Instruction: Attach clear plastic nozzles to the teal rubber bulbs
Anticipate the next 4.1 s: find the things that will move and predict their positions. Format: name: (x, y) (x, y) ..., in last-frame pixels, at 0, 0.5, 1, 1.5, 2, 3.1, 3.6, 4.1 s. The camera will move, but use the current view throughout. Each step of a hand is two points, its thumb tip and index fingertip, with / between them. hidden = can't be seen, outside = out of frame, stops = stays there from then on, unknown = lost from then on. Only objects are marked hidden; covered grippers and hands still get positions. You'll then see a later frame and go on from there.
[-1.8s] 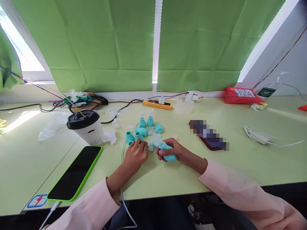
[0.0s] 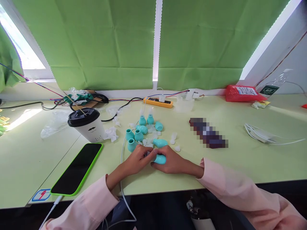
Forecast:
teal rubber bulb: (160, 159) (161, 164) (176, 121) (173, 126) stops
teal rubber bulb: (142, 130) (142, 130) (142, 130) (142, 130) (142, 130) (141, 128) (165, 134) (168, 136)
clear plastic nozzle: (149, 154) (142, 148) hidden hidden hidden hidden hidden hidden
clear plastic nozzle: hidden hidden hidden hidden hidden hidden (151, 131) (155, 140)
left hand: (157, 152)/(148, 162) (148, 141)/(141, 155) (152, 153)/(156, 148) (148, 151)/(152, 149) (147, 150)/(149, 152) (160, 149)/(158, 153) (143, 133)/(147, 145) (152, 135)/(150, 152)
right hand: (154, 164)/(152, 165) (155, 167)/(155, 166) (175, 122)/(175, 118) (173, 126)/(174, 121) (172, 125)/(173, 123) (144, 131)/(142, 125) (173, 139)/(168, 130) (169, 145)/(164, 134)

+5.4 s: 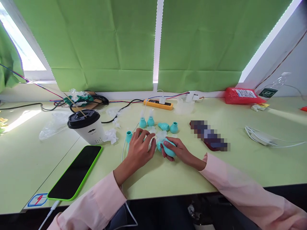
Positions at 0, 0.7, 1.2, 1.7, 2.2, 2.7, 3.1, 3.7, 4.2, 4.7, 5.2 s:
teal rubber bulb: (168, 148) (169, 150) (169, 150) (168, 151) (172, 145) (170, 151) (165, 158) (181, 135) (184, 133) stops
teal rubber bulb: (129, 137) (129, 137) (129, 137) (129, 137) (129, 137) (129, 137) (129, 137) (129, 137) (129, 137) (130, 131) (132, 129)
clear plastic nozzle: (160, 140) (161, 140) (161, 140) (160, 141) (164, 133) (161, 142) (157, 157) (158, 146) (160, 155) hidden hidden
left hand: (155, 140)/(156, 135) (158, 143)/(162, 142) (158, 142)/(159, 142) (155, 142)/(155, 145) (154, 141)/(154, 146) (147, 137)/(153, 133) (162, 146)/(152, 160) (160, 141)/(155, 150) (159, 157)/(161, 152) (156, 152)/(152, 148) (150, 146)/(151, 144)
right hand: (165, 142)/(164, 149) (165, 141)/(165, 150) (164, 143)/(165, 151) (162, 144)/(163, 152) (168, 134)/(165, 145) (162, 144)/(163, 152) (158, 166)/(157, 165) (177, 136)/(176, 138) (182, 131)/(182, 129) (176, 126)/(176, 120) (149, 117)/(153, 118)

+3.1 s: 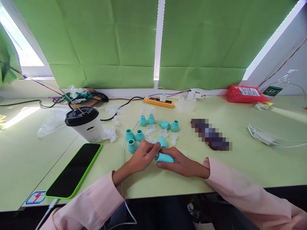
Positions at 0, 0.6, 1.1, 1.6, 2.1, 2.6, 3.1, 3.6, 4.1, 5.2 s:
teal rubber bulb: (166, 158) (183, 134) (184, 132) stops
teal rubber bulb: (151, 119) (151, 119) (151, 119) (151, 119) (150, 119) (151, 112) (159, 160) (167, 150) (167, 150) (166, 154)
teal rubber bulb: (130, 135) (130, 135) (130, 135) (129, 129) (131, 127) stops
clear plastic nozzle: (156, 156) (158, 144) (160, 153) hidden hidden hidden hidden hidden hidden hidden
clear plastic nozzle: (152, 111) (152, 111) (152, 111) (152, 111) (151, 112) (153, 100) (155, 146) (155, 146) (159, 139) (160, 141)
left hand: (162, 145)/(152, 159) (160, 140)/(154, 149) (159, 156)/(161, 151) (156, 150)/(152, 147) (150, 145)/(151, 142) (154, 144)/(153, 143) (154, 137)/(150, 144) (147, 130)/(150, 140) (148, 139)/(150, 134) (160, 146)/(160, 141)
right hand: (158, 165)/(157, 165) (178, 135)/(176, 136) (182, 130)/(182, 128) (176, 124)/(177, 118) (149, 115)/(153, 116) (154, 106)/(154, 109) (159, 151)/(158, 149) (158, 152)/(155, 145) (162, 143)/(159, 137) (159, 147)/(162, 139)

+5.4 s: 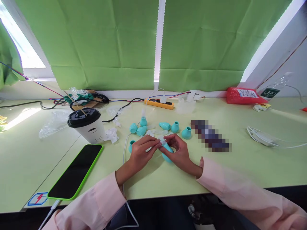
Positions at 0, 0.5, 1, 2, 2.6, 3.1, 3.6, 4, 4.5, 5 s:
teal rubber bulb: (167, 153) (167, 152) (168, 149) (170, 143) (169, 147) (167, 154) (165, 157) (183, 126) (184, 133) (183, 140)
teal rubber bulb: (162, 141) (162, 141) (162, 141) (162, 141) (162, 141) (162, 141) (162, 141) (162, 141) (162, 141) (172, 154)
clear plastic nozzle: (162, 141) (162, 141) (162, 141) (166, 134) (159, 139) (153, 151) (151, 146) (154, 141) (159, 149) hidden
left hand: (160, 146)/(162, 144) (157, 147)/(159, 144) (159, 144)/(160, 142) (153, 141)/(153, 145) (147, 138)/(151, 133) (160, 146)/(151, 156) (154, 138)/(146, 149) (158, 141)/(156, 144) (158, 149)/(160, 142) (169, 163)/(178, 158)
right hand: (160, 149)/(165, 140) (160, 147)/(165, 141) (161, 146)/(165, 141) (164, 141)/(169, 137) (163, 146)/(160, 138) (157, 157)/(158, 150) (157, 161)/(157, 156) (181, 125)/(179, 122) (184, 134)/(183, 131) (185, 138)/(184, 135)

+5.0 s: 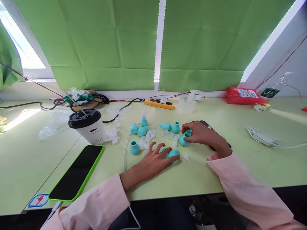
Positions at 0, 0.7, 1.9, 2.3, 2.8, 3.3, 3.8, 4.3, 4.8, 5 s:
teal rubber bulb: (144, 122) hidden (167, 154) (170, 152) (168, 154) (169, 157) (164, 135) (162, 134) stops
teal rubber bulb: (173, 155) (161, 140) (165, 149) stops
teal rubber bulb: (135, 148) (135, 148) (135, 148) (126, 146) (130, 136) stops
clear plastic nozzle: (144, 114) hidden (160, 154) (161, 143) (155, 149) (159, 156) (152, 137) (160, 138) (164, 141) (164, 141)
left hand: (170, 163)/(179, 158) (156, 148)/(161, 137) (154, 135)/(152, 151) (152, 143)/(156, 136) (159, 146)/(158, 145) (158, 141)/(151, 155) (158, 137)/(156, 138) (160, 142)/(160, 136) (158, 143)/(162, 140) (159, 143)/(162, 143)

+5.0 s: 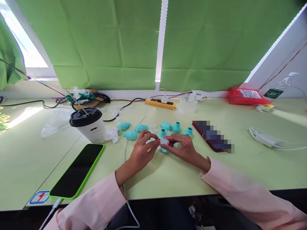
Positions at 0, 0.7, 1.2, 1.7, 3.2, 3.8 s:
teal rubber bulb: (163, 134) (163, 134) (163, 134) (163, 134) (163, 134) (159, 125)
teal rubber bulb: (164, 149) (164, 149) (164, 149) (164, 149) (164, 149) (161, 131)
clear plastic nozzle: (164, 141) (163, 142) (162, 140) (162, 140) (165, 153) (162, 140)
left hand: (159, 142)/(163, 143) (158, 143)/(160, 145) (157, 140)/(158, 141) (156, 144)/(161, 144) (152, 148)/(154, 144) (151, 144)/(148, 133)
right hand: (163, 147)/(163, 141) (162, 147)/(162, 142) (162, 141)/(162, 140) (161, 142)/(160, 142) (170, 156)/(167, 151) (164, 142)/(163, 139)

